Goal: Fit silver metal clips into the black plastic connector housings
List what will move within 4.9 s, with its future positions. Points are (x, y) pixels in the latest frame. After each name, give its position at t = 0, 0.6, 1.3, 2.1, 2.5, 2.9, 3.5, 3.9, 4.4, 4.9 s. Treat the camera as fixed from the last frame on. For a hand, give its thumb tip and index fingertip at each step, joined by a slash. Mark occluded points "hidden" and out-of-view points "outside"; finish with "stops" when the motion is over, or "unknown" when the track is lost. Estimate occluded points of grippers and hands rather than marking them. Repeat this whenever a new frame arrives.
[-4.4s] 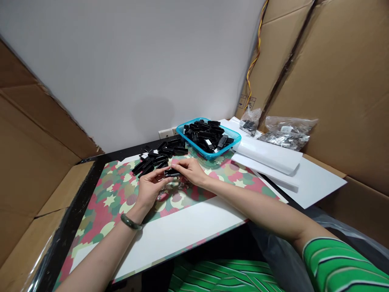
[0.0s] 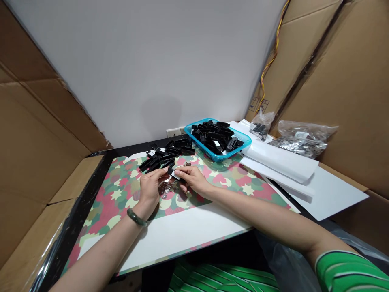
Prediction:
black plastic connector housing: (177, 176) (178, 174) (174, 169) (161, 170) (161, 170) (160, 170) (160, 170) (160, 170) (159, 170) (170, 178)
left hand: (169, 168)/(168, 170) (168, 165)/(169, 168) (169, 166)/(166, 157) (170, 168)/(167, 165) (170, 168)/(168, 165) (168, 168)/(167, 165) (167, 168)/(166, 164) (168, 168)/(166, 164) (169, 166)/(167, 164) (173, 167)/(174, 170)
right hand: (174, 171)/(172, 179) (176, 168)/(174, 178) (179, 164)/(181, 171) (175, 175)/(179, 179) (175, 176)/(178, 180) (175, 178)/(178, 179) (175, 176)/(177, 179) (175, 176)/(177, 180) (177, 171)/(177, 173) (178, 168)/(179, 170)

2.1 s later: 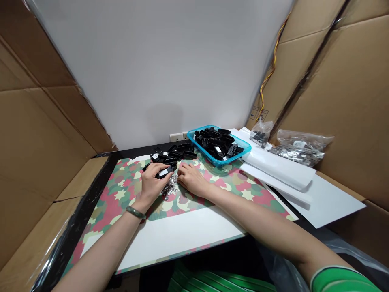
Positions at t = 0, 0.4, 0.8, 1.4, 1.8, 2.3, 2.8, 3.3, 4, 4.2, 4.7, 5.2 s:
black plastic connector housing: (164, 172) (164, 172) (163, 172) (163, 172) (163, 172) (162, 172) (173, 180) (174, 181) (177, 181) (178, 180) (178, 176) (181, 177)
left hand: (173, 171)/(170, 168) (173, 171)/(171, 168) (171, 170)/(170, 167) (170, 170)/(169, 167) (171, 170)/(169, 167) (172, 169)/(170, 167) (176, 169)/(177, 173) (177, 170)/(177, 173) (176, 170)/(178, 170) (174, 170)/(176, 170) stops
right hand: (177, 178)/(181, 182) (177, 179)/(179, 183) (177, 181)/(179, 182) (177, 179)/(179, 182) (177, 179)/(179, 183) (179, 174)/(179, 176) (181, 171)/(182, 173) (182, 170)/(183, 174) (177, 173)/(175, 173) (178, 172)/(173, 171) (175, 178)/(173, 171) (174, 180)/(171, 172)

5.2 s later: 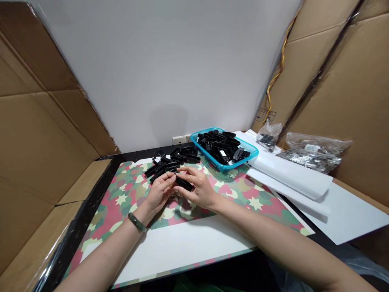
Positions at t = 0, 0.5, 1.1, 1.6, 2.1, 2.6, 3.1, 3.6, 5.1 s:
black plastic connector housing: (184, 183) (184, 175) (184, 179) (185, 181) (184, 182) (186, 182) (179, 177) (179, 177) hidden
left hand: (179, 177)/(176, 176) (182, 180)/(178, 174) (174, 178)/(178, 176) (174, 176)/(176, 181) (175, 175)/(174, 184) (176, 175)/(177, 175) (171, 171)/(171, 172) (170, 171)/(170, 172) (173, 173)/(175, 173)
right hand: (176, 186)/(173, 177) (182, 173)/(178, 176) (183, 171)/(183, 177) (181, 173)/(184, 177) (181, 174)/(187, 176) (185, 175)/(184, 176) (185, 170)/(180, 177) (183, 168)/(181, 177) (207, 139)/(209, 143)

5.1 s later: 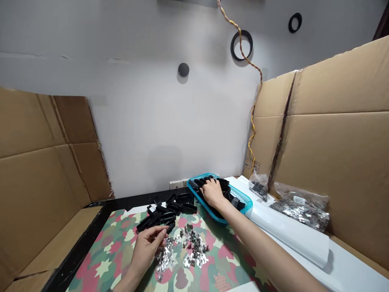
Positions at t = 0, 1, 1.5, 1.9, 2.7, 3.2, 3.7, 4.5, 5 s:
black plastic connector housing: hidden hidden (163, 228) (170, 220) (172, 225) (171, 226) (175, 228) (174, 228) (180, 227)
left hand: (168, 230)/(169, 228) (161, 229)/(163, 226) (166, 230)/(166, 232) (169, 221)/(168, 225) (170, 225)/(170, 229) (172, 232)/(169, 221) (172, 235)/(174, 228) (171, 235)/(173, 228) (174, 235)/(173, 224)
right hand: (202, 187)/(204, 191) (183, 228)/(183, 226) (185, 230)/(184, 232) (181, 224)/(182, 225) (182, 223)/(184, 222) (181, 222)/(183, 224) (174, 232)/(176, 239) (172, 235)/(174, 240) (176, 228)/(179, 225)

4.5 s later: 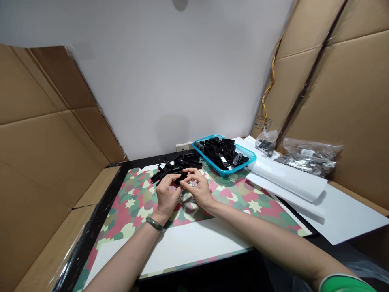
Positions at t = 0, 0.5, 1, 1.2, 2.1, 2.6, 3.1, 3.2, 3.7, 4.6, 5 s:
black plastic connector housing: (182, 177) (187, 176) (189, 176) (190, 178) (190, 179) (188, 182) (187, 183) stops
right hand: (182, 181)/(183, 185) (184, 176)/(187, 174) (187, 171)/(185, 177) (185, 174)/(185, 179) (188, 177)/(185, 176) (185, 183)/(181, 183) (185, 184)/(178, 181) (185, 184)/(178, 181) (185, 184)/(179, 180) (184, 174)/(185, 183) (184, 175)/(178, 177)

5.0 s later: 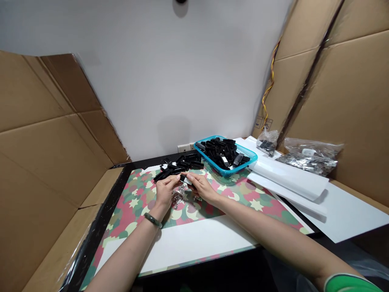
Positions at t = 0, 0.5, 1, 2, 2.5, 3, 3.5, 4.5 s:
black plastic connector housing: (188, 180) (189, 180) (188, 180) (170, 176) (172, 178) (172, 178) (180, 185) (186, 188)
right hand: (186, 175)/(180, 176) (187, 172)/(188, 181) (188, 171)/(184, 178) (182, 190)/(182, 191) (179, 200)/(179, 199) (178, 196)/(178, 198) (188, 175)/(188, 179) (188, 177)/(187, 179)

